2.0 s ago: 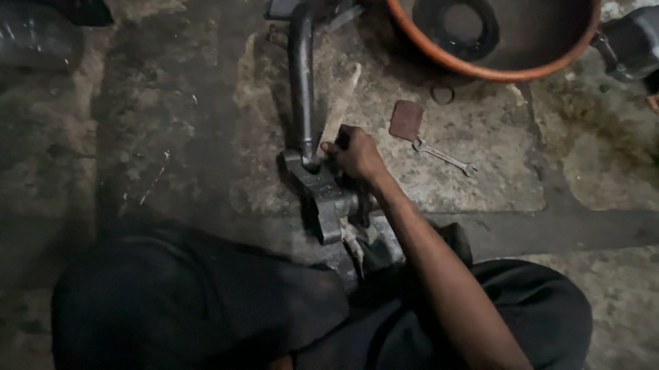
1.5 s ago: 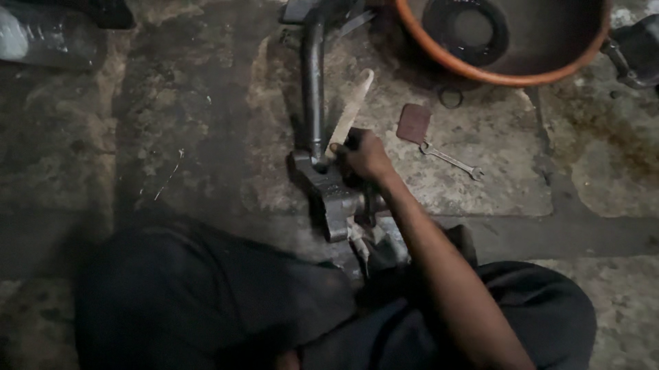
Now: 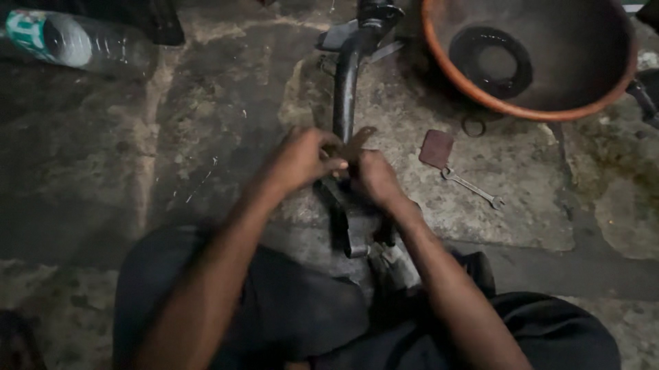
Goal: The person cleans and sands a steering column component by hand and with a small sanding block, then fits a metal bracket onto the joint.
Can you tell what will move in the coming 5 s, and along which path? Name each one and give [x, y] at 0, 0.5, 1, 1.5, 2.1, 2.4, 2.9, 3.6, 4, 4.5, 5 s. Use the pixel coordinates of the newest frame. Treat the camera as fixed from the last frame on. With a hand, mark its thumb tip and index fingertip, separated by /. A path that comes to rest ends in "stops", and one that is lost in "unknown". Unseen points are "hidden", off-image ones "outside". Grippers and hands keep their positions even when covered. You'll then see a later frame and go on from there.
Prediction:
flat metal scraper blade: [351, 147] [337, 142] [333, 133] [332, 131] [329, 129] [329, 139] [334, 135] [343, 138] stops
dark metal steering column: [343, 136] [335, 146] [339, 145] [339, 147] [340, 144] [340, 148] [337, 148] [334, 142] [332, 135] [333, 129] [335, 129]
left hand: [343, 167]/[339, 148] [338, 149]/[335, 140] [333, 152]/[323, 146] [333, 149]/[326, 140] [332, 148]/[324, 135] [332, 153]/[321, 144] [329, 149]/[327, 145] [330, 157]/[335, 151] [333, 162]/[334, 162] [329, 147]/[339, 150] [336, 157]/[336, 153]
right hand: [342, 170]/[342, 161] [331, 179]/[338, 173] [339, 180]/[334, 167] [329, 175]/[335, 167] [327, 178]/[337, 169] [333, 182]/[339, 176] [338, 181]/[347, 173] [337, 175]/[333, 166] [337, 179]/[336, 173] [339, 175]/[343, 166] [340, 174]/[347, 164]

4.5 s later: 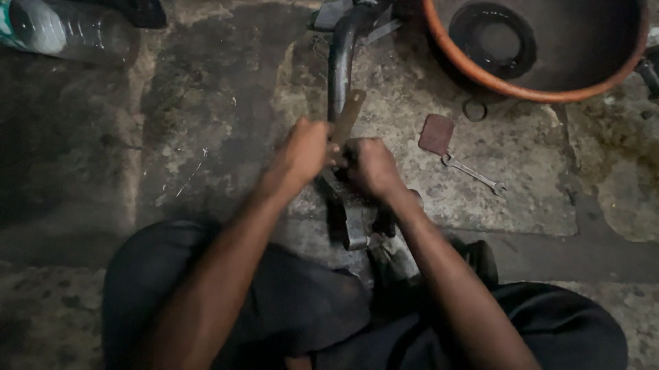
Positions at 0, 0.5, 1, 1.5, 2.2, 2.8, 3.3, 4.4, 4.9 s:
flat metal scraper blade: [345, 125] [346, 127] [329, 110] [340, 112] [351, 129] [365, 120] [392, 111] [366, 127] [362, 131]
dark metal steering column: [335, 118] [336, 118] [343, 137] [340, 131] [338, 139] stops
left hand: [330, 137]/[341, 140] [338, 148]/[338, 143] [327, 136]/[318, 129] [328, 139]/[322, 125] [337, 150]/[339, 141] [326, 138]/[325, 130] [326, 145]/[328, 135] [352, 147]/[352, 126] [364, 134]/[360, 123]
right hand: [341, 166]/[345, 157] [342, 164]/[349, 155] [344, 147]/[349, 136] [339, 147]/[339, 140] [357, 160]/[352, 151] [352, 151]/[353, 143] [370, 138]/[375, 137] [364, 160]/[362, 150] [361, 166]/[363, 157]

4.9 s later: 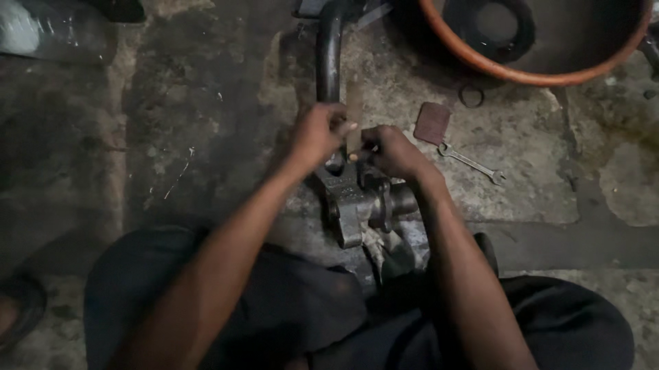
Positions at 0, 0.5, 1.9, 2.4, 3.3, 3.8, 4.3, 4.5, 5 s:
flat metal scraper blade: [354, 121] [357, 112] [365, 103] [380, 96] [383, 116] [384, 116] [379, 105] [376, 116] [364, 110]
left hand: [356, 125]/[351, 113] [355, 125]/[351, 118] [335, 113]/[328, 94] [331, 117]/[321, 91] [329, 114]/[323, 88] [332, 117]/[324, 90] [325, 115]/[317, 88] [325, 116]/[317, 88] [355, 127]/[353, 108]
right hand: [355, 158]/[356, 148] [354, 153]/[356, 146] [352, 143]/[358, 138] [357, 135]/[361, 127] [364, 144]/[360, 139] [367, 140]/[362, 129] [360, 131]/[363, 126] [356, 140]/[366, 137] [354, 142]/[359, 133]

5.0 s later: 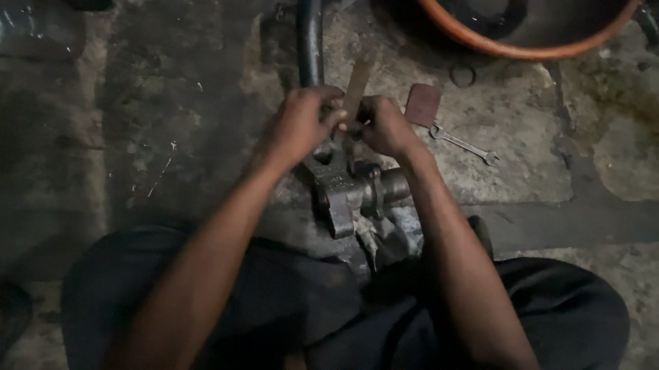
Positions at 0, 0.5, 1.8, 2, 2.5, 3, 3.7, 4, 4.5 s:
flat metal scraper blade: [354, 95] [352, 107] [326, 114] [330, 103] [322, 110] [323, 99] [376, 88] [367, 90] [360, 89]
left hand: [345, 113]/[342, 94] [345, 116]/[344, 102] [317, 134]/[318, 122] [327, 118]/[323, 104] [318, 128]/[313, 108] [317, 118]/[316, 99] [309, 90]/[310, 80] stops
right hand: [345, 129]/[351, 119] [346, 136]/[343, 122] [334, 151]/[331, 141] [324, 144]/[326, 138] [320, 152]/[319, 139] [316, 143]/[319, 137] [347, 120]/[353, 118] [342, 122]/[347, 118] [337, 131]/[336, 128]

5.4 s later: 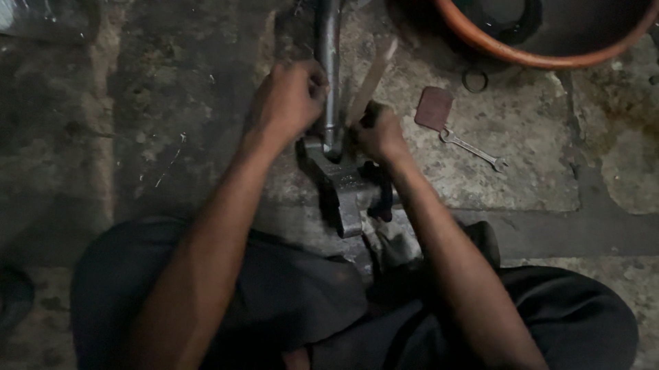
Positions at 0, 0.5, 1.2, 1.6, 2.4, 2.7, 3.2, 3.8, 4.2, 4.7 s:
flat metal scraper blade: [371, 82] [366, 82] [363, 84] [359, 87] [445, 181] [428, 208] [438, 209] [411, 191] [390, 185] [400, 180]
left hand: [327, 88]/[325, 77] [329, 91]/[324, 84] [315, 91]/[322, 69] [360, 93]/[351, 61] [364, 112]/[367, 100] [358, 111]/[364, 101] [352, 120]/[358, 108] [353, 124]/[358, 110] [349, 122]/[357, 106] [348, 116]/[353, 108]
right hand: [349, 122]/[354, 115] [348, 126]/[360, 124] [349, 126]/[356, 122] [348, 134]/[352, 132] [411, 192]/[420, 192] [398, 208]/[399, 207] [401, 207]/[403, 204] [414, 205]/[398, 197] [382, 214]/[383, 200] [390, 207]/[393, 195]

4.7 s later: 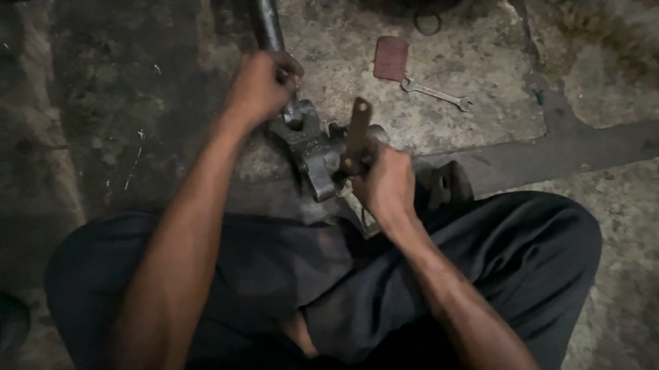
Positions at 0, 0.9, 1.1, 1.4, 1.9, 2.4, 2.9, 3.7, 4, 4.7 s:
flat metal scraper blade: [356, 136] [367, 149] [371, 147] [378, 148] [370, 160] [359, 140] [348, 146] [377, 136] [371, 143] [356, 135]
right hand: [352, 164]/[353, 152] [340, 176]/[342, 174] [342, 173]/[347, 155] [347, 159]/[346, 149] [347, 178]/[345, 161] [345, 164]/[347, 160] [359, 168]/[351, 159] [358, 152]/[366, 147] [352, 160]/[362, 155] [367, 153]/[355, 148]

